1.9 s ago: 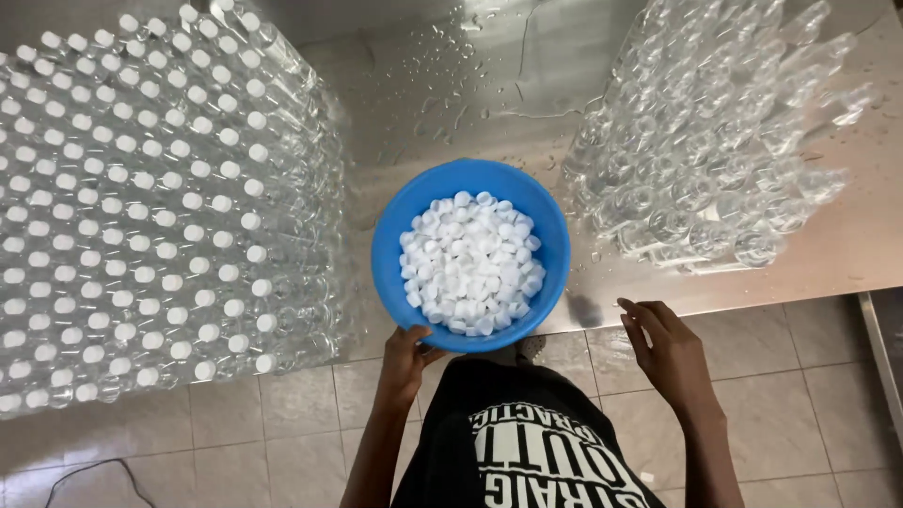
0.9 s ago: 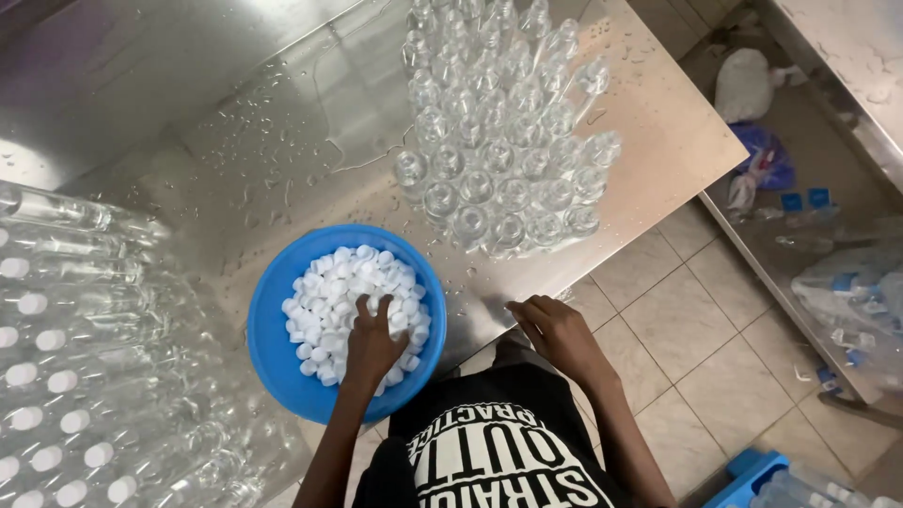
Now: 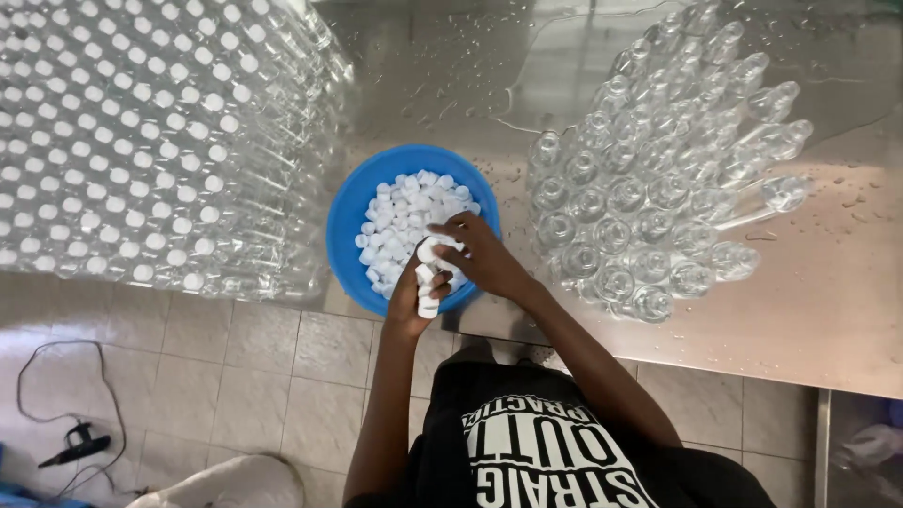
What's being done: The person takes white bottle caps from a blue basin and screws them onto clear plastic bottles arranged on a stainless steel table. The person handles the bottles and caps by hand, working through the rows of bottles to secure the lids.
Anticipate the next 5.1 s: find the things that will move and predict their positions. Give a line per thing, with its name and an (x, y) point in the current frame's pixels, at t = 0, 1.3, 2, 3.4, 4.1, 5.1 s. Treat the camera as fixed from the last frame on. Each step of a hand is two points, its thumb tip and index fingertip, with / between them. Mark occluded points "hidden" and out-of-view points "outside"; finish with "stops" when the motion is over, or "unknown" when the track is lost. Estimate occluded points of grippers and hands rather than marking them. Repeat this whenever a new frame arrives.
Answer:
handful of white caps: (429, 274) (478, 258) (489, 269) (470, 246) (466, 256) (490, 265)
white bottle cap: hidden hidden (516, 213) hidden (542, 181) (542, 181)
white bottle cap: hidden hidden hidden (512, 193) (550, 142) (543, 138)
left hand: (427, 243)/(446, 246) (484, 231)/(503, 231) (507, 236)/(530, 240) (474, 220)/(478, 204) (467, 225)/(476, 218) (496, 226)/(498, 226)
right hand: (439, 246)/(428, 223) (553, 224)/(555, 221) (509, 238)/(521, 208) (502, 206)/(512, 185) (538, 131)/(541, 133) (506, 248)/(491, 235)

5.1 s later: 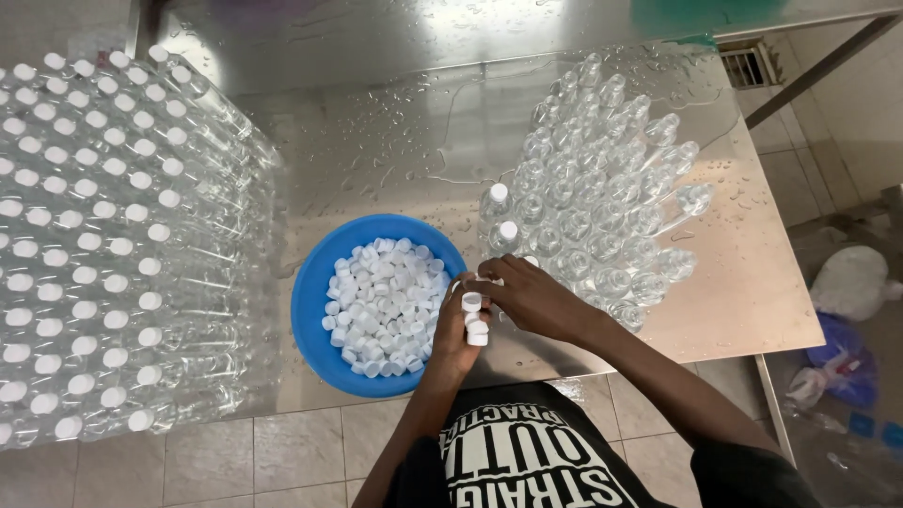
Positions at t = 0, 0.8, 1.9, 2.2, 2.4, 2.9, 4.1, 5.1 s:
handful of white caps: (474, 317) (462, 322) (483, 322) (481, 329) (485, 331) (479, 317) (496, 341) (507, 357)
white bottle cap: hidden hidden (532, 242) (549, 236) (550, 232) hidden (551, 234) (551, 234)
left hand: (472, 279)/(473, 278) (460, 291)/(464, 287) (487, 282)/(484, 285) (484, 289)/(482, 290) (484, 290)/(483, 291) (474, 271)/(476, 280) (498, 293)/(505, 304) (516, 301)/(531, 328)
right hand: (493, 299)/(476, 290) (527, 202)/(530, 194) (528, 252)/(521, 232) (546, 244)/(547, 227) (544, 238)/(544, 230) (537, 234)/(535, 214) (573, 254)/(571, 251) (554, 291)/(555, 285)

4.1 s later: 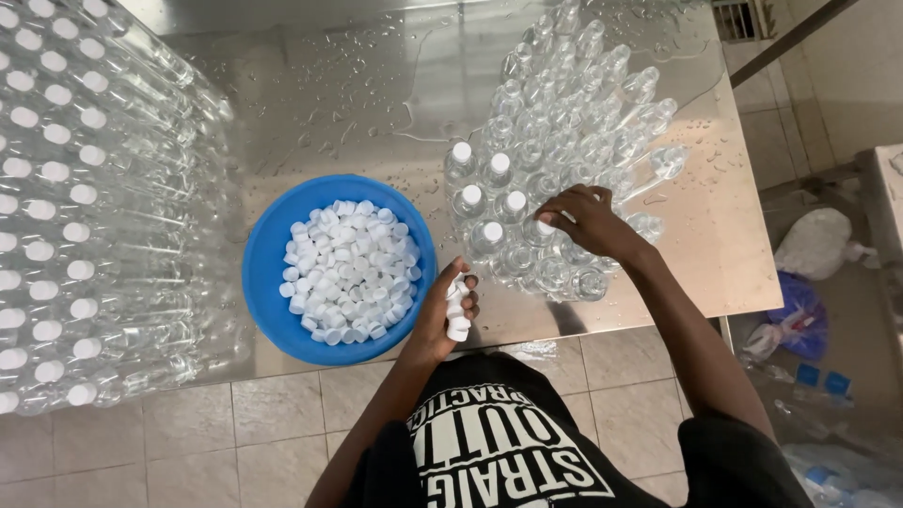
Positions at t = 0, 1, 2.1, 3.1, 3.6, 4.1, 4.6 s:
handful of white caps: (457, 308) (466, 325) (486, 321) (475, 324) (501, 326) (517, 331) (509, 333)
white bottle cap: hidden hidden hidden hidden hidden (582, 252) (585, 231)
left hand: (460, 259)/(468, 270) (477, 268)/(492, 295) (465, 254)/(509, 295) (478, 286)/(492, 299) (500, 276)/(537, 299) (523, 290)/(550, 291) (520, 305)/(532, 301)
right hand: (539, 218)/(538, 214) (517, 257)/(519, 250) (503, 287)/(500, 261) (550, 275)/(551, 266) (549, 269)/(550, 257) (576, 269)/(573, 243) (579, 235)/(577, 232)

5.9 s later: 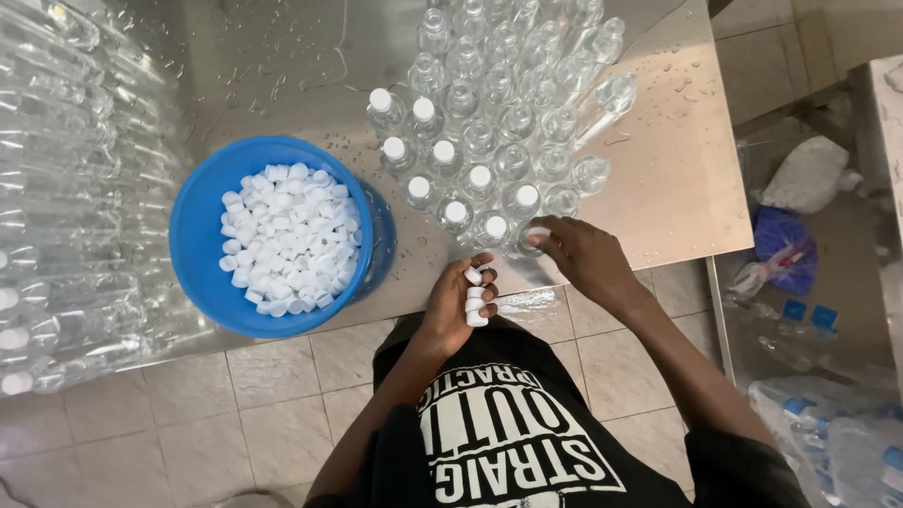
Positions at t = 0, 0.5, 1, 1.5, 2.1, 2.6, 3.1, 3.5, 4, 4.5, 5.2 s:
handful of white caps: (476, 298) (479, 296) (458, 299) (417, 282) (511, 236) (536, 218) (542, 219) (544, 226) (545, 215) hidden hidden
white bottle cap: hidden hidden hidden hidden hidden (565, 203) (614, 156) (615, 156) (607, 155) hidden hidden
left hand: (470, 261)/(490, 258) (503, 274)/(493, 274) (493, 278)/(481, 241) (423, 254)/(433, 251) (505, 212)/(506, 202) (537, 192)/(528, 193) (530, 201)/(536, 205) (535, 209)/(541, 212) (551, 201)/(544, 204) (536, 178)/(529, 183) (508, 206)/(503, 187)
right hand: (531, 238)/(528, 227) (535, 230)/(529, 222) (522, 233)/(529, 224) (565, 190)/(568, 188) (568, 198)/(577, 186) (552, 227)/(566, 195) (607, 179)/(616, 159) (601, 169)/(602, 160) (598, 162)/(594, 161) (561, 183)/(554, 151) (554, 165)/(549, 154)

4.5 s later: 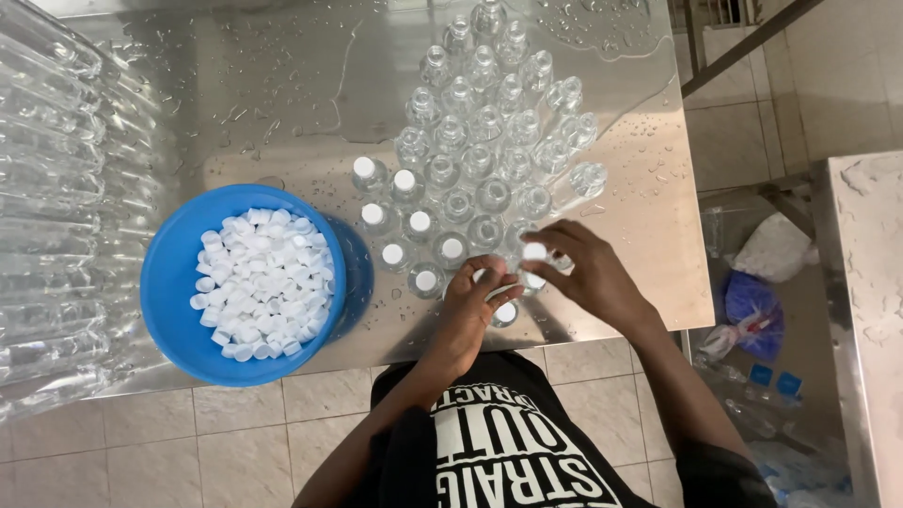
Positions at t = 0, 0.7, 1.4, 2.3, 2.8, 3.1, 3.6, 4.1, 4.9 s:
handful of white caps: hidden hidden hidden hidden hidden (299, 255) (299, 283) (367, 324) (354, 325)
white bottle cap: (535, 253) (526, 235) hidden hidden hidden hidden (532, 239) stops
white bottle cap: hidden (468, 281) (486, 259) (494, 235) stops
white bottle cap: hidden hidden hidden hidden hidden hidden hidden (375, 296) (469, 203)
left hand: (501, 263)/(496, 263) (472, 288)/(471, 266) (452, 281)/(461, 256) (332, 246)/(300, 230) (328, 261)/(321, 245) (304, 250)/(300, 249) (272, 260)/(308, 244) (359, 298)/(379, 291) (338, 293)/(371, 285)
right hand: (525, 270)/(520, 239) (523, 243)/(521, 230) (476, 278)/(474, 248) (491, 234)/(488, 230) (487, 233)/(484, 226) (484, 235)/(481, 223) (417, 267)/(409, 249) (384, 310)/(378, 284) (466, 211)/(466, 196)

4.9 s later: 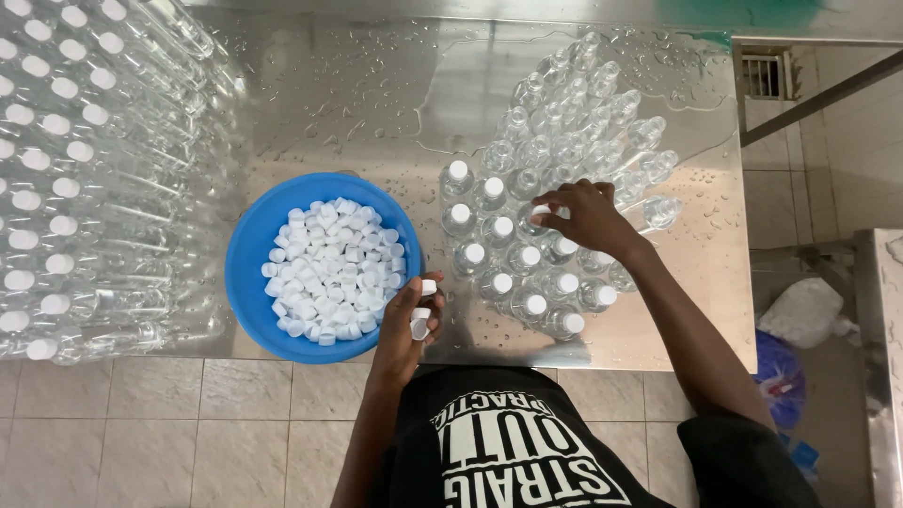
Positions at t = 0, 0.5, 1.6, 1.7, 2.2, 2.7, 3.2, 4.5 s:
handful of white caps: (422, 310) (461, 302) (443, 314) (445, 310) (450, 297) (439, 305) hidden hidden
white bottle cap: hidden hidden hidden hidden (453, 274) (501, 161) (509, 144) (501, 145)
left hand: (414, 277)/(441, 276) (464, 270)/(467, 273) (440, 296)/(440, 281) (441, 293)/(443, 279) (438, 259)/(462, 248) (423, 261)/(441, 253) (314, 290)/(310, 281) (299, 255)/(297, 245)
right hand: (537, 222)/(535, 208) (533, 220)/(534, 209) (532, 176)/(525, 168) (524, 175)/(522, 170) (507, 210)/(498, 174) (495, 171)/(495, 152) (504, 140)/(506, 136) (546, 174)/(546, 154)

